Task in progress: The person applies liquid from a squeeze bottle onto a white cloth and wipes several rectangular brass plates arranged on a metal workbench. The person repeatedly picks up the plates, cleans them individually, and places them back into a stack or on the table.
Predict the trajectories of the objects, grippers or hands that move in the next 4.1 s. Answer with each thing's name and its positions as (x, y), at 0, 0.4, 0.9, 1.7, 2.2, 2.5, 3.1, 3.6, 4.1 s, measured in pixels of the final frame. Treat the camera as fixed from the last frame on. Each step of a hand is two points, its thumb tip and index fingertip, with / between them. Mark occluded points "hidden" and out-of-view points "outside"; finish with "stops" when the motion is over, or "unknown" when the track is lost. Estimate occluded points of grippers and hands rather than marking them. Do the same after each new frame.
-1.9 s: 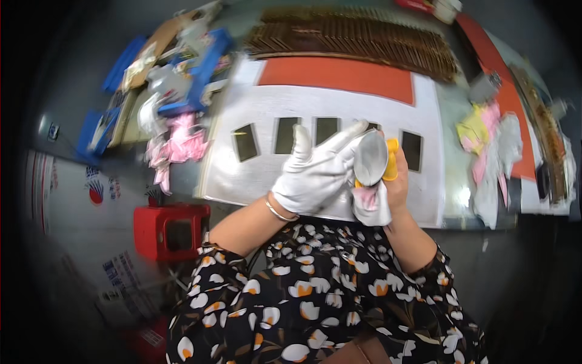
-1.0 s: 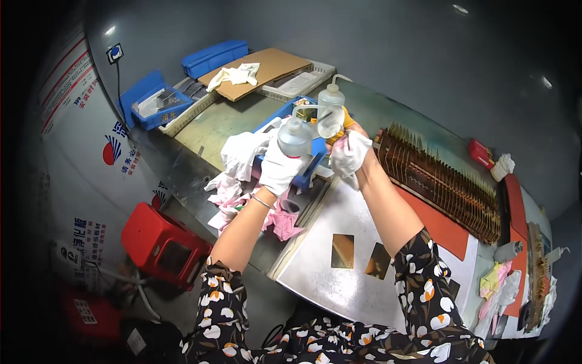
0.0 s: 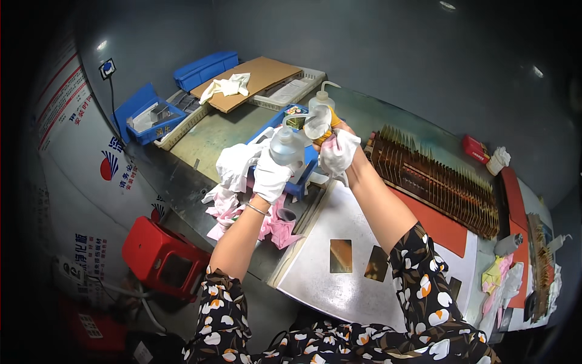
white cloth wiping pad: (332, 144) (361, 173) (448, 304) (458, 322) (492, 325) (489, 315) (501, 312) (451, 301) (445, 298)
left hand: (298, 164)/(281, 145) (303, 174)/(280, 140) (436, 289)/(458, 287) (463, 326)/(465, 305) (493, 285)/(504, 279) (498, 282)/(502, 279) (509, 271)/(511, 260) (432, 303)/(447, 273) (434, 300)/(445, 270)
right hand: (324, 115)/(315, 113) (355, 127)/(342, 136) (431, 274)/(427, 279) (464, 310)/(461, 302) (501, 306)/(503, 306) (492, 287)/(494, 289) (507, 303)/(510, 302) (454, 281)/(457, 281) (448, 277)/(451, 279)

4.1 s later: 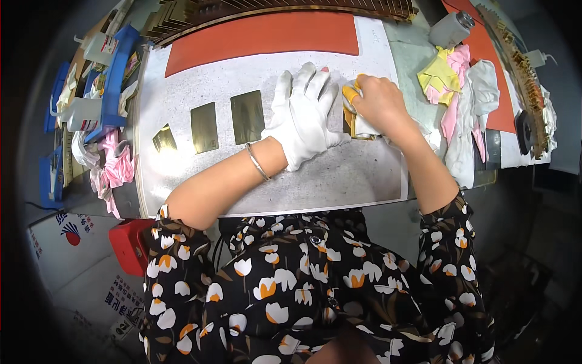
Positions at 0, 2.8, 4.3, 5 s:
white cloth wiping pad: (366, 125) (278, 118) (236, 124) (242, 163)
left hand: (341, 135)/(333, 84) (246, 139)/(226, 93) (207, 146)/(187, 102) (211, 152)/(200, 98)
right hand: (352, 93)/(363, 93) (252, 91)/(266, 89) (210, 103)/(221, 100) (216, 140)/(228, 132)

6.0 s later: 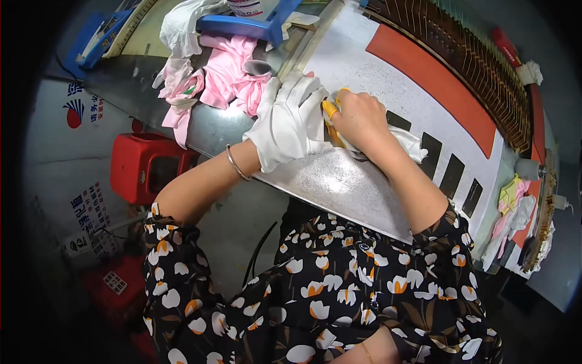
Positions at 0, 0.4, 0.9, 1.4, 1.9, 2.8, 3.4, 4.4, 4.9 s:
white cloth wiping pad: (387, 143) (384, 172) (386, 199) (414, 235) (431, 244) (440, 250) (435, 247) (441, 234) (446, 205)
rectangular brass plate: (335, 130) (335, 130) (341, 122) (343, 122) (348, 134) hidden hidden hidden hidden
rectangular brass plate: (397, 125) (397, 125) (397, 125) (397, 125) (397, 125) (397, 125) (393, 138) hidden hidden
left hand: (328, 148)/(322, 90) (324, 154)/(323, 93) (325, 150)/(325, 86) (334, 135)/(339, 94) (341, 152)/(351, 94) (397, 115)/(430, 67) (381, 155)/(389, 120) (461, 74)/(481, 44) (431, 161)/(450, 152)
right hand: (333, 110)/(344, 107) (332, 136)/(347, 137) (332, 168)/(348, 167) (412, 225)/(418, 224) (428, 237)/(432, 235) (438, 244)/(439, 246) (436, 236)/(435, 238) (440, 225)/(444, 228) (442, 170)/(446, 174)

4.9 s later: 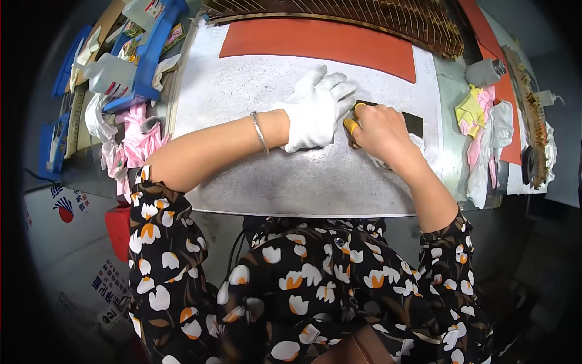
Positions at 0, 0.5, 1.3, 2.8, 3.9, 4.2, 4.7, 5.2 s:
white cloth wiping pad: (379, 157) (362, 193) (394, 211) (403, 214) (408, 213) (402, 212) stops
rectangular brass plate: (365, 114) (365, 114) (365, 114) (368, 126) hidden hidden hidden hidden
rectangular brass plate: (413, 126) (413, 126) (413, 126) (413, 126) (413, 126) (413, 126) (415, 137) (299, 55)
left hand: (332, 119)/(352, 99) (313, 140)/(317, 87) (317, 137)/(311, 97) (357, 138)/(349, 104) (277, 4)/outside (385, 135)/(398, 70) (407, 158)/(408, 119) (306, 82)/(292, 20)
right hand: (353, 122)/(364, 124) (357, 186)/(368, 185) (391, 197)/(397, 194) (404, 202)/(406, 202) (410, 203)/(411, 204) (397, 206)/(403, 207) (391, 208)/(398, 205) (406, 202)/(407, 206)

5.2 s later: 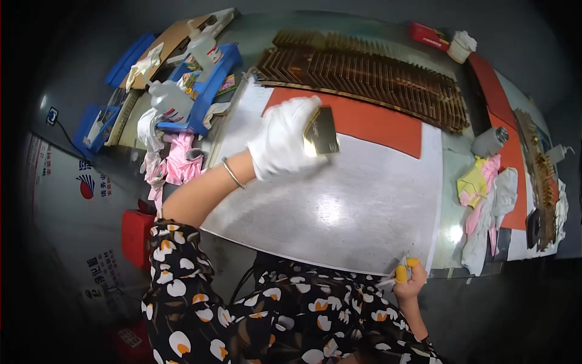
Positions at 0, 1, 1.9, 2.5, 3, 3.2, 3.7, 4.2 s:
rectangular brass plate: hidden hidden hidden hidden hidden hidden (298, 63) (325, 129)
left hand: (324, 153)/(319, 103) (306, 81)/(325, 47) (263, 77)/(259, 43) (285, 83)/(284, 40) (293, 87)/(298, 44) (295, 82)/(299, 46) (302, 80)/(309, 49) (326, 151)/(342, 96)
right hand: (399, 264)/(400, 268) (411, 260)/(409, 264) (410, 258)/(409, 262) (410, 258)/(409, 260) (409, 258)/(409, 262) (409, 258)/(408, 262) (408, 260)/(408, 263) (406, 257)/(404, 260)

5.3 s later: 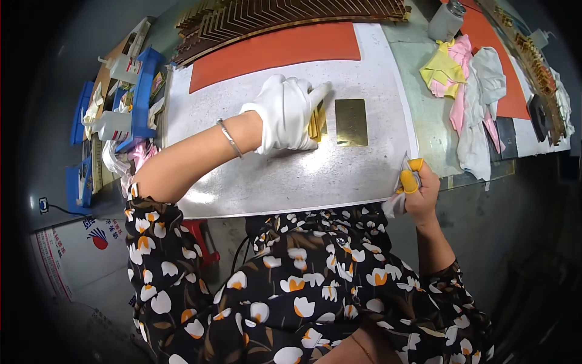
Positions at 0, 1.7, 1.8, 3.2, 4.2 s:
white cloth wiping pad: (399, 189) (417, 186) (417, 185) (415, 182) (405, 186)
rectangular brass plate: (316, 121) (273, 128) stops
rectangular brass plate: (315, 122) (235, 142) stops
rectangular brass plate: (314, 123) (213, 156) stops
rectangular brass plate: (312, 124) (168, 171) (167, 176) (167, 176) hidden
left hand: (310, 138)/(324, 86) (198, 182)/(182, 139) (194, 179)/(181, 138) (200, 133)/(215, 111) (285, 98)/(294, 79)
right hand: (401, 170)/(402, 175) (428, 161)/(425, 160) (428, 161)/(425, 160) (426, 159)/(422, 159) (413, 162)/(411, 159)

